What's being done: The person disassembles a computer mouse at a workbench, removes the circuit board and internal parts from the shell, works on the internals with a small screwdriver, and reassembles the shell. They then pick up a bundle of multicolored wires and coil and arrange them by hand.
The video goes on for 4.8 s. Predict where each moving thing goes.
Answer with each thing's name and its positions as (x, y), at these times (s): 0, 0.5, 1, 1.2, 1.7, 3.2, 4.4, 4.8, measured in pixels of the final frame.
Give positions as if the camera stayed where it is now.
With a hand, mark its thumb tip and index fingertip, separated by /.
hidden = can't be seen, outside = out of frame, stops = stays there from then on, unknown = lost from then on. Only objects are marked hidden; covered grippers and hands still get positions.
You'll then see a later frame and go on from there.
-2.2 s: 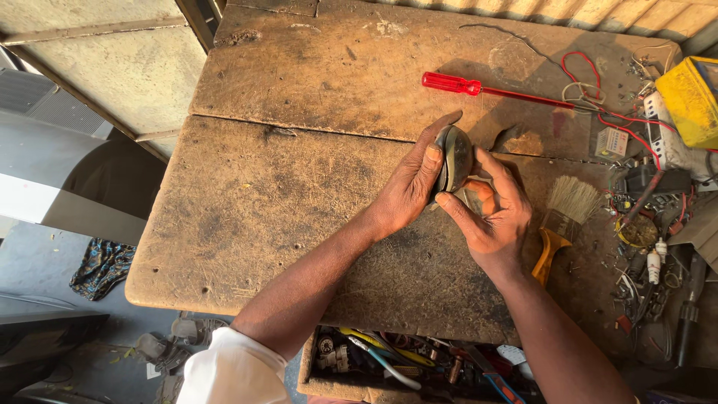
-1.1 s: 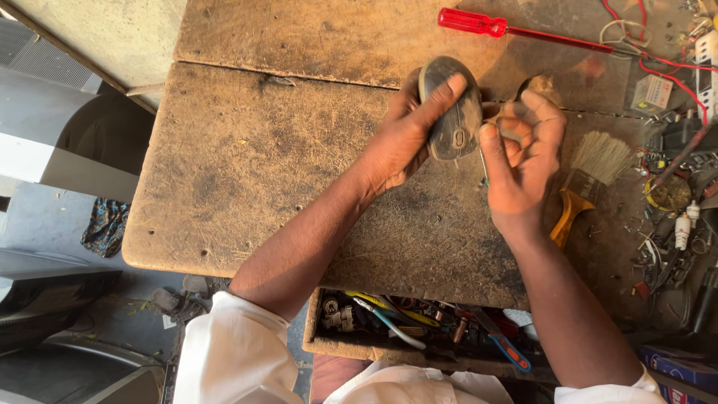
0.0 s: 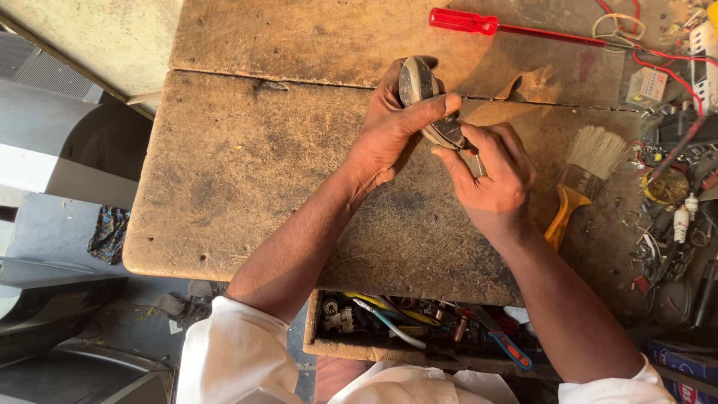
dusty gray computer mouse: (430, 104) (437, 112) (438, 115) (435, 113) (444, 109) (451, 110) (445, 131) (443, 123)
left hand: (447, 101)/(435, 62) (450, 113)/(444, 83) (436, 94)/(444, 79) (426, 88)/(448, 72) (423, 78)/(444, 56) (445, 100)/(445, 61) (444, 84)/(427, 104) (453, 101)/(433, 96)
right hand: (439, 150)/(461, 124) (433, 159)/(462, 117) (431, 160)/(459, 116) (433, 160)/(459, 120) (444, 152)/(471, 116) (449, 153)/(475, 113) (476, 127)/(454, 129) (474, 130)/(453, 139)

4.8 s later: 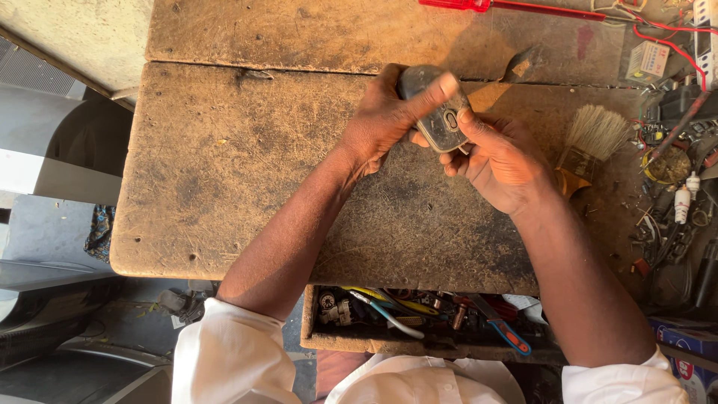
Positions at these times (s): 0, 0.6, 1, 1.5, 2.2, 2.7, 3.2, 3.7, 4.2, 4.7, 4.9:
dusty gray computer mouse: (435, 108) (438, 80) (445, 77) (447, 107) (454, 142) (448, 134) (411, 126) (421, 161) (420, 166) stops
left hand: (445, 84)/(425, 79) (445, 109)/(424, 21) (451, 107)/(424, 13) (456, 120)/(457, 62) (462, 154)/(475, 97) (459, 139)/(462, 110) (431, 125)/(426, 104) (439, 175)/(437, 143) stops
right hand: (468, 114)/(447, 125) (447, 126)/(455, 96) (450, 126)/(469, 83) (472, 120)/(487, 87) (472, 129)/(482, 107) (508, 102)/(508, 81) (481, 150)/(481, 132) (483, 168)/(482, 155) (472, 150)/(472, 145) (465, 155)/(458, 149) (465, 156)/(458, 146)

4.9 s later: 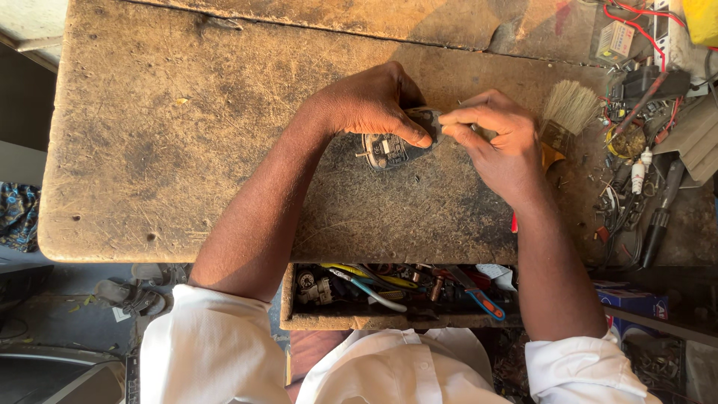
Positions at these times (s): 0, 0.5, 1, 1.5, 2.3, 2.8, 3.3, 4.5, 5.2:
small green-handled screwdriver: (477, 131) (477, 131) (477, 131) (508, 104) (489, 113) (487, 113) (475, 117) (490, 115) (481, 119)
right hand: (452, 126)/(446, 116) (447, 127)/(452, 117) (467, 134)/(492, 123) (499, 105)/(511, 104) (488, 117)/(501, 89) (484, 117)/(497, 90) (472, 115)/(485, 87) (477, 118)/(493, 74) (471, 121)/(487, 84)

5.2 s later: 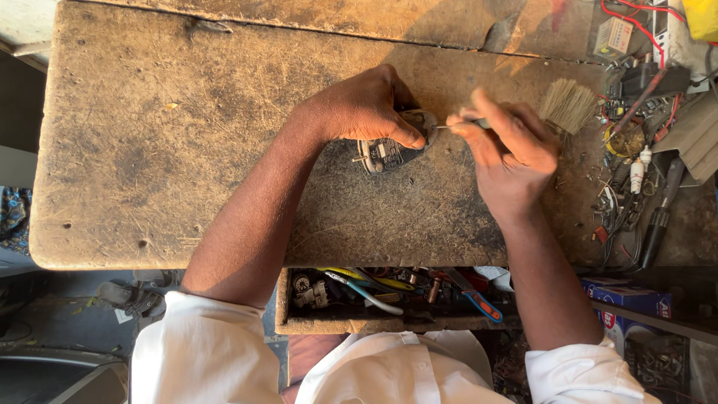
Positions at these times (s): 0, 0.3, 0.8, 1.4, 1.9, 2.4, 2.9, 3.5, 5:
left hand: (421, 149)/(412, 121) (418, 148)/(409, 121) (423, 147)/(413, 126) (419, 146)/(404, 129) (419, 147)/(408, 129) (419, 145)/(407, 126) (420, 141)/(403, 136) (422, 143)/(406, 130) (420, 145)/(412, 125)
right hand: (465, 122)/(480, 84) (468, 118)/(483, 78) (461, 114)/(478, 82) (473, 120)/(484, 84) (457, 119)/(471, 89) (475, 118)/(483, 78) (478, 114)/(495, 69) (477, 115)/(488, 78) (475, 111)/(488, 79)

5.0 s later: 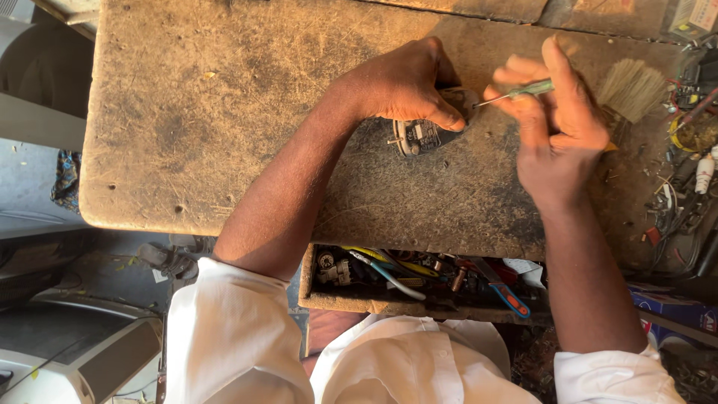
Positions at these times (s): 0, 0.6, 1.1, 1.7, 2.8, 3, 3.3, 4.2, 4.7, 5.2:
dusty gray computer mouse: (432, 123) (434, 122) (441, 126) (448, 135) (442, 149) (441, 145) (438, 141) (482, 128) (607, 270) (614, 356)
small green-handled screwdriver: (517, 92) (519, 96) (508, 112) (504, 122) (506, 131) (509, 126) (508, 111) (527, 135) stops
left hand: (459, 126)/(451, 105) (456, 126)/(442, 112) (459, 130)/(446, 114) (466, 131)/(457, 98) (461, 128)/(462, 103) (457, 125)/(450, 108) (458, 126)/(449, 114) (486, 126)/(497, 101) (456, 69)/(457, 32) (444, 135)/(439, 60)
right hand: (524, 91)/(543, 55) (525, 96)/(535, 75) (541, 123)/(508, 105) (512, 125)/(511, 131) (506, 132)/(513, 134) (503, 132)/(508, 132) (493, 129)/(503, 126) (461, 174)/(512, 143) (625, 318)/(649, 301) (642, 360)/(627, 352)

